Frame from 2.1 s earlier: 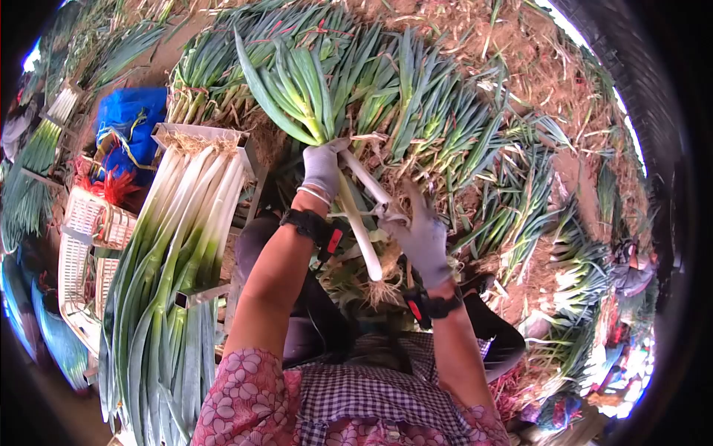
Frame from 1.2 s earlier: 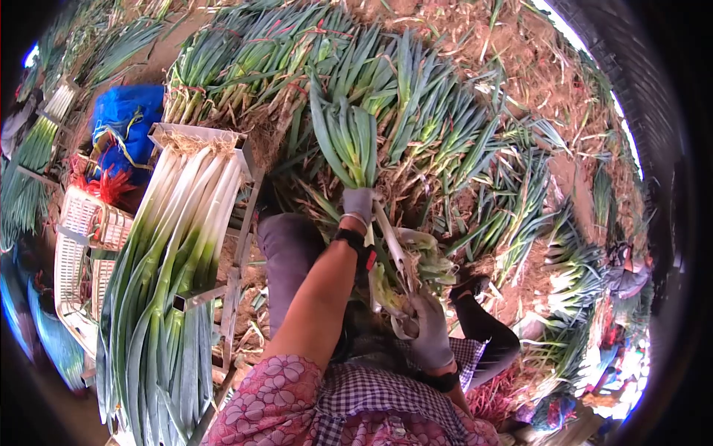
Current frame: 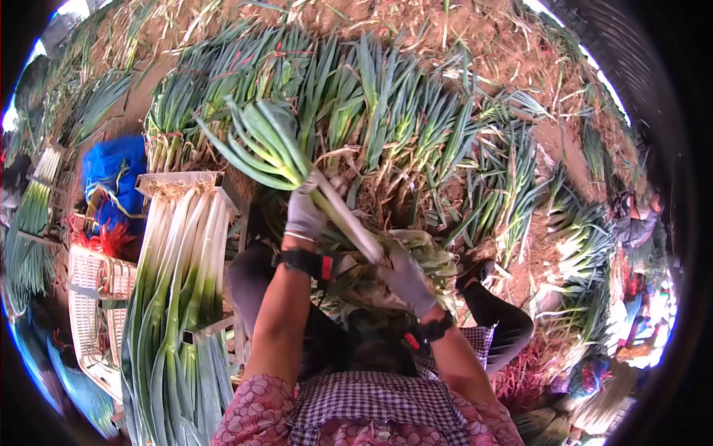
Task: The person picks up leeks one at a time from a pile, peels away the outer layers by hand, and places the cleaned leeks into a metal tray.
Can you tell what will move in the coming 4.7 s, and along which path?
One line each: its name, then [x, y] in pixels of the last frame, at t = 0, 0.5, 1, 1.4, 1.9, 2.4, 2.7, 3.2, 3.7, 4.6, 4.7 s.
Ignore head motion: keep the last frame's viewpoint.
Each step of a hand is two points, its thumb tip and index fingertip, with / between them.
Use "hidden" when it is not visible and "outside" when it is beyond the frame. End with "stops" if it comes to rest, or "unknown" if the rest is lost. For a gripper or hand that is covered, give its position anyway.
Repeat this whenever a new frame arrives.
pair of leeks: [312, 185] [289, 196] [405, 197] [471, 220] [509, 239] [201, 44] [146, 296] [166, 294] [161, 291] [161, 297] [158, 299]
left hand: [318, 171]/[322, 171] [303, 176]/[301, 176] [432, 203]/[444, 202] [515, 231]/[507, 229] [517, 292]/[525, 226] unknown
right hand: [376, 267]/[387, 244] [432, 328]/[427, 304] [489, 221]/[479, 195] [592, 227]/[570, 203] [656, 263]/[640, 203] unknown

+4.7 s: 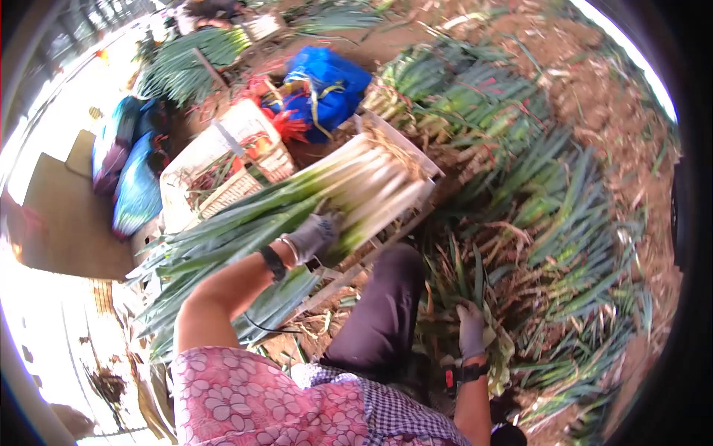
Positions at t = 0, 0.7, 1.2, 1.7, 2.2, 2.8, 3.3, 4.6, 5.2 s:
thick leek: hidden hidden hidden [552, 241] [552, 241] [560, 252] [561, 277] [506, 224] [513, 250]
left hand: [335, 234]/[343, 216] [322, 238]/[324, 198] [446, 222]/[446, 203] [526, 260]/[532, 247] [530, 282]/[538, 270] [529, 289]/[534, 279] [528, 315]/[530, 305] [514, 201]/[520, 204] [531, 232]/[533, 233]
right hand: [460, 305]/[456, 299] [453, 262]/[449, 253] [467, 292]/[470, 283] [514, 296]/[520, 292] [514, 282]/[516, 285] [527, 304]/[534, 295] [543, 346]/[541, 340] [469, 366]/[475, 359] [509, 264]/[519, 255]

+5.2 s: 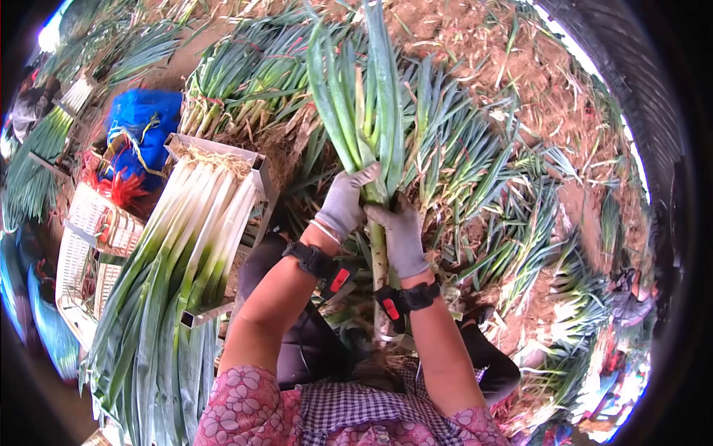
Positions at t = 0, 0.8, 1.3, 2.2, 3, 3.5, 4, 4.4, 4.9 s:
thick leek: [373, 190] [340, 172] [347, 169] [354, 172] [352, 188] [356, 196] [370, 207] [346, 211] [420, 237]
left hand: [376, 165]/[381, 164] [330, 133]/[342, 136] [336, 140]/[355, 136] [352, 144]/[350, 137] [371, 181]/[368, 186] [373, 192]/[369, 197] [383, 203]/[380, 207] [370, 212]/[367, 214] [437, 261]/[437, 249]
right hand: [369, 210]/[377, 194] [410, 325]/[414, 318] [354, 256]/[350, 245] [421, 236]/[408, 240] [396, 304]/[397, 299] [408, 331]/[410, 332] [388, 271]/[383, 268] [424, 337]/[423, 323] [433, 266]/[440, 249]

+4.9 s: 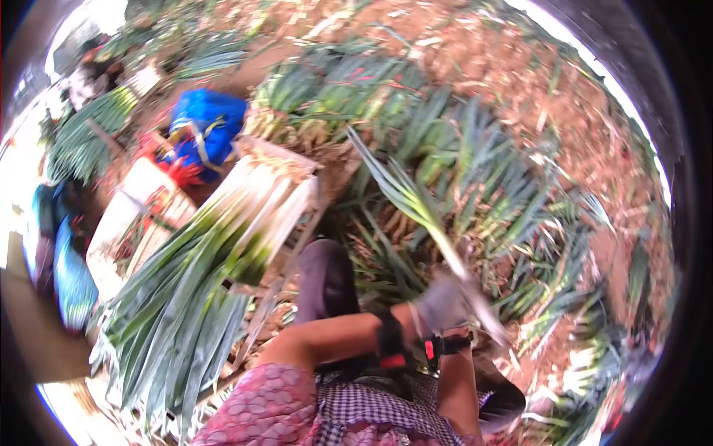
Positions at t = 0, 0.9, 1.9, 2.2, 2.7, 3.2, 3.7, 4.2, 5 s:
thick leek: [443, 245] [150, 246] [227, 265] [244, 261] [246, 260] stops
leek with curved stem: hidden hidden hidden hidden [462, 213] [470, 215] [421, 197] [422, 208] [421, 207]
left hand: [457, 273]/[459, 263] [172, 254]/[163, 216] [220, 290]/[214, 257] [232, 284]/[216, 262] [399, 228]/[404, 210] [430, 247]/[429, 243] [425, 203]/[430, 201] [422, 195]/[427, 186] [420, 192]/[424, 180]
right hand: [454, 279]/[462, 265] [399, 194]/[388, 189] [285, 213]/[278, 202] [286, 218]/[277, 206] [430, 263]/[445, 263] [433, 271]/[426, 273] [422, 317]/[427, 307] [417, 243]/[427, 234] [421, 237]/[437, 219]

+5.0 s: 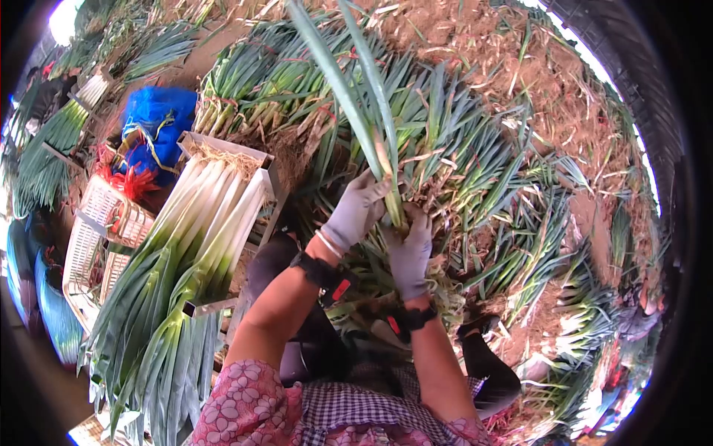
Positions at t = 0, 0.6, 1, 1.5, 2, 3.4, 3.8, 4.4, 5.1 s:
leek with curved stem: [390, 195] [369, 170] [379, 186] [345, 167] [349, 178] [360, 171] [367, 163] [387, 173] [355, 180]
slender leek: hidden hidden hidden hidden hidden hidden hidden [476, 183] [380, 181]
left hand: [387, 179]/[391, 163] [367, 163]/[369, 155] [378, 168]/[381, 162] [348, 152]/[348, 145] [358, 166]/[361, 171] [371, 167]/[373, 171] [387, 158]/[380, 154] [408, 170]/[401, 159] [384, 173]/[385, 174]
right hand: [392, 229]/[409, 207] [406, 271]/[414, 257] [382, 225]/[393, 218] [413, 267]/[413, 263] [392, 315]/[397, 308] [458, 331]/[454, 322] [440, 232]/[437, 226] [448, 226]/[445, 223] [385, 219]/[387, 207]

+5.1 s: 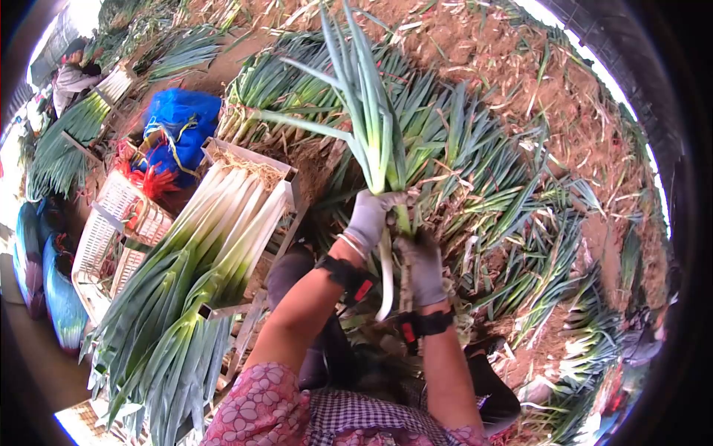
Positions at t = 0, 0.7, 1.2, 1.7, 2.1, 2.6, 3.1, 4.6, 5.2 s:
leek with curved stem: [377, 198] [376, 208] [384, 205] [376, 193] [389, 207] [388, 207] [359, 189] [379, 213] [381, 222]
slender leek: [400, 201] [398, 213] [405, 214] [395, 202] [411, 214] [409, 216] [382, 199] [392, 210] [393, 217]
left hand: [404, 193]/[406, 195] [401, 208]/[403, 205] [411, 202]/[410, 207] [401, 191]/[403, 192] [418, 204]/[417, 202] [419, 207]/[412, 204] [388, 179]/[381, 175] [400, 208]/[399, 213] [400, 212]/[399, 217]
right hand: [403, 238]/[405, 227] [414, 303]/[421, 285] [409, 238]/[409, 224] [413, 281]/[419, 269] [413, 256]/[432, 239] [406, 245]/[420, 235] [427, 305]/[435, 298] [426, 314]/[417, 322] [433, 301]/[452, 279]

